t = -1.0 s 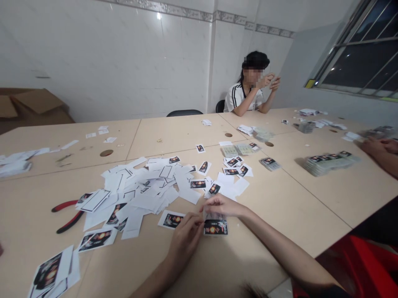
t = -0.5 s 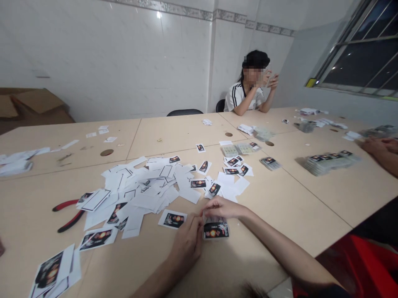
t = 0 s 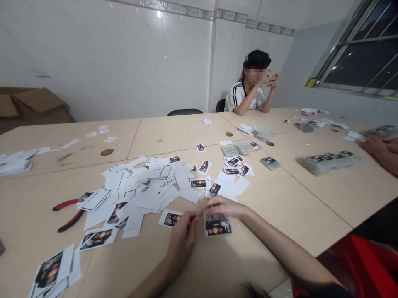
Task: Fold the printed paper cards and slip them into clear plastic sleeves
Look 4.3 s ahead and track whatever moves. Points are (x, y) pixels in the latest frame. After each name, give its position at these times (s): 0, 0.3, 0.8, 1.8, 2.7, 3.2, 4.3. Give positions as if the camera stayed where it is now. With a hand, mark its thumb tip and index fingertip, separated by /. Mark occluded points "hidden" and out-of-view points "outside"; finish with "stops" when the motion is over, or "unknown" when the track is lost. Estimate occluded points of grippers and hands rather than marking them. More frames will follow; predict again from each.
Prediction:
printed card in clear plastic sleeve: (217, 223) (214, 216) (211, 218) (200, 212) (198, 214) (197, 213) (194, 209)
left hand: (197, 220)/(199, 221) (190, 214)/(192, 211) (193, 215)/(188, 210) (195, 213)/(194, 215) (205, 223)/(199, 206) (205, 222)/(200, 209) (200, 216)/(195, 206)
right hand: (206, 214)/(200, 216) (205, 204)/(200, 204) (203, 203)/(198, 204) (201, 212)/(196, 197) (201, 201)/(203, 208) (203, 197)/(205, 210) (200, 221)/(195, 201)

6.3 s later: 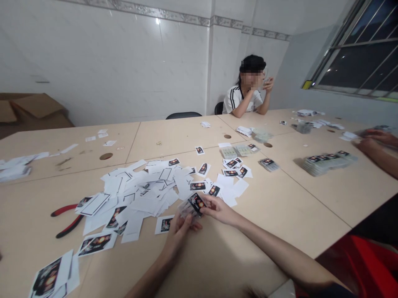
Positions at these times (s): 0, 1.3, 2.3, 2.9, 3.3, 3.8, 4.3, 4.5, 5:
printed card in clear plastic sleeve: (193, 207) (202, 215) (197, 210) (197, 216) (199, 214) (200, 215) (199, 213) (201, 217) (200, 220)
left hand: (193, 215)/(195, 212) (200, 228)/(202, 229) (193, 216)/(194, 215) (202, 221)/(200, 212) (201, 221)/(200, 213) (198, 220)/(199, 209) (193, 214)/(196, 209) (199, 221)/(199, 221) (200, 222)/(200, 220)
right hand: (201, 211)/(194, 204) (198, 215)/(207, 222) (200, 231)/(195, 210) (201, 204)/(196, 201) (204, 201)/(196, 201) (203, 202)/(201, 214) (201, 210)/(196, 204) (201, 206)/(198, 210) (203, 209)/(199, 210)

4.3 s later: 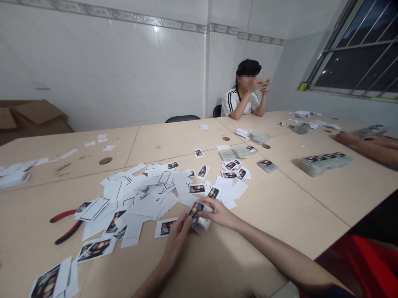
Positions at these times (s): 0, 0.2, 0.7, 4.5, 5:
printed card in clear plastic sleeve: (198, 215) (200, 220) (199, 222) (265, 167) (270, 169)
left hand: (193, 217)/(196, 212) (199, 224)/(199, 224) (200, 225)/(200, 223) outside unknown
right hand: (200, 212)/(195, 207) (201, 208)/(198, 212) (202, 212)/(199, 213) (258, 169)/(264, 161) (259, 164)/(270, 153)

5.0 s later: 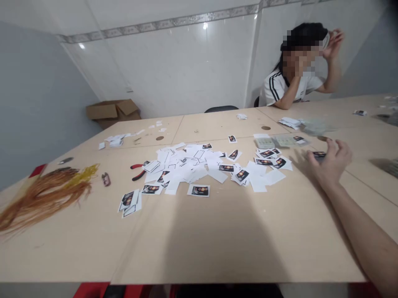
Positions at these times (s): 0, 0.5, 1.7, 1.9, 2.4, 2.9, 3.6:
right hand: (304, 153)/(326, 140) (240, 177)/(236, 161) (227, 185)/(222, 176) (227, 185)/(222, 177) (227, 186)/(221, 176) (240, 178)/(230, 167) (231, 178)/(230, 172)

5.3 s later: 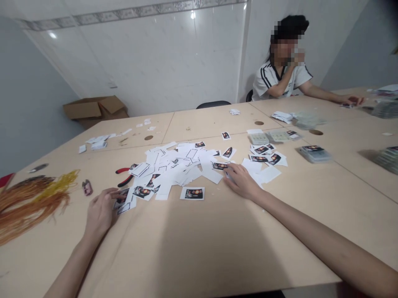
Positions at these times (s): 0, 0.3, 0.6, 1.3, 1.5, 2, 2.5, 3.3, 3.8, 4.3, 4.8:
right hand: (226, 178)/(223, 171) (227, 179)/(224, 173) (226, 182)/(223, 174) (228, 180)/(224, 170) (227, 180)/(224, 169) (227, 180)/(224, 169) (226, 182)/(223, 169) (230, 175)/(225, 171) (250, 158)/(245, 153) (263, 160)/(260, 149) (265, 156)/(259, 153)

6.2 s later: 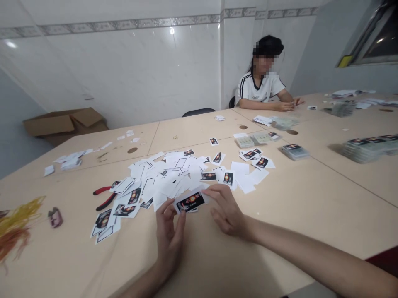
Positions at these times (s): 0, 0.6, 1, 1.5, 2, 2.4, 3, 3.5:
printed paper card: (190, 202) (197, 202) (196, 202) (193, 202) (195, 212) stops
left hand: (185, 213)/(174, 200) (187, 211)/(181, 196) (189, 213)/(183, 198) (188, 210)/(186, 204) (199, 218)/(197, 215) (200, 218)/(199, 225) stops
right hand: (213, 209)/(204, 194) (206, 206)/(201, 203) (209, 199)/(206, 202) (207, 203)/(208, 204) (204, 217)/(201, 220) (205, 218)/(203, 221) (205, 216)/(204, 219) (206, 215)/(203, 217)

